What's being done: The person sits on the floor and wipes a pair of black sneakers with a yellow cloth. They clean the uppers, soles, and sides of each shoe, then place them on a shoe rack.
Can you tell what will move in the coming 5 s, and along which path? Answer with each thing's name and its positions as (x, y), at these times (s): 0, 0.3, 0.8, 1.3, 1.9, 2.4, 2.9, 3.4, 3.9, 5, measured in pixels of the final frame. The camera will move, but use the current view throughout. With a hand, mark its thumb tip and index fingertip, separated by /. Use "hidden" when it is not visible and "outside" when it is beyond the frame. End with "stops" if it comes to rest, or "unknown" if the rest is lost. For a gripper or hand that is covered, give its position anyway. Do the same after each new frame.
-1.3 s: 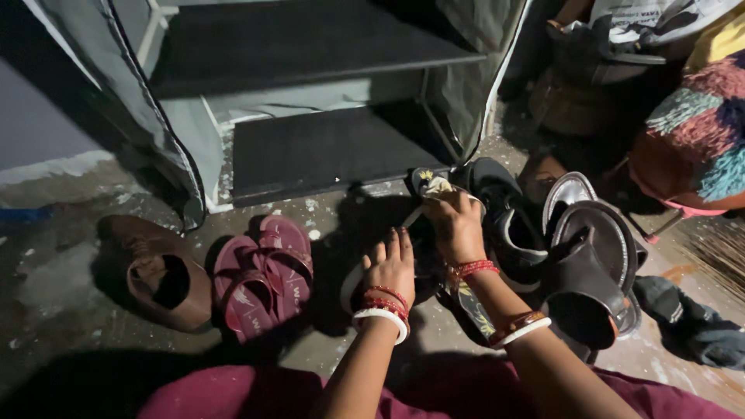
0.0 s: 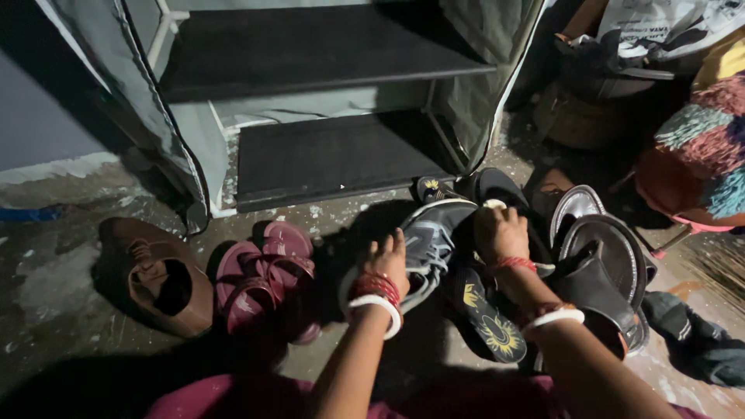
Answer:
black sneaker with white sole: (421, 247) (418, 245) (406, 245) (431, 249) (441, 276) (447, 277) (480, 246) (462, 249) (460, 250) (466, 254)
yellow cloth: (491, 209) (469, 240) (484, 224) (496, 222) (467, 222) (477, 231) (511, 220) (506, 234) (512, 233) (534, 228)
left hand: (395, 272)/(397, 228) (390, 263)/(390, 221) (404, 287)/(390, 268) (431, 247)/(413, 235) (441, 225)/(423, 233) (448, 224)/(430, 229) (474, 201)/(458, 176) (442, 192)/(426, 194) (435, 184)/(430, 188) (439, 171)/(448, 180)
right hand: (490, 228)/(486, 211) (452, 250)/(454, 242) (505, 199)/(493, 203) (511, 211)/(515, 191) (483, 237)/(484, 228) (498, 234)/(491, 240) (497, 214)/(498, 203) (495, 238)/(495, 214) (501, 239)/(504, 222) (514, 213)/(498, 210)

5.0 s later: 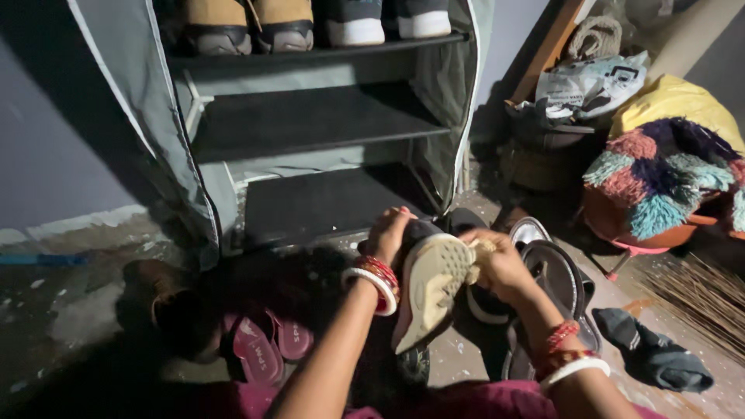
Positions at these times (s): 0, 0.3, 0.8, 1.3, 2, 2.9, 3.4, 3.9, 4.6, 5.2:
black sneaker with white sole: (431, 285) (427, 291) (420, 291) (428, 301) (426, 294) (413, 293) (414, 292) (417, 299) (399, 297) (398, 292)
yellow cloth: (477, 256) (449, 222) (441, 228) (419, 238) (438, 227) (466, 255) (438, 272) (405, 265) hidden hidden
left hand: (403, 215)/(412, 222) (408, 219)/(413, 218) (410, 219)/(410, 227) (417, 230)/(412, 222) (414, 220)/(416, 232) (400, 348)/(401, 323) (416, 322)/(385, 277) (395, 295)/(394, 283) (397, 310)/(397, 314) (400, 304)/(398, 294)
right hand: (460, 244)/(448, 243) (470, 227)/(453, 215) (456, 228)/(439, 217) (434, 245)/(420, 219) (440, 229)/(427, 223) (483, 245)/(467, 236) (441, 290)/(444, 276) (420, 276)/(422, 262) (409, 270)/(404, 254) (395, 276)/(393, 264)

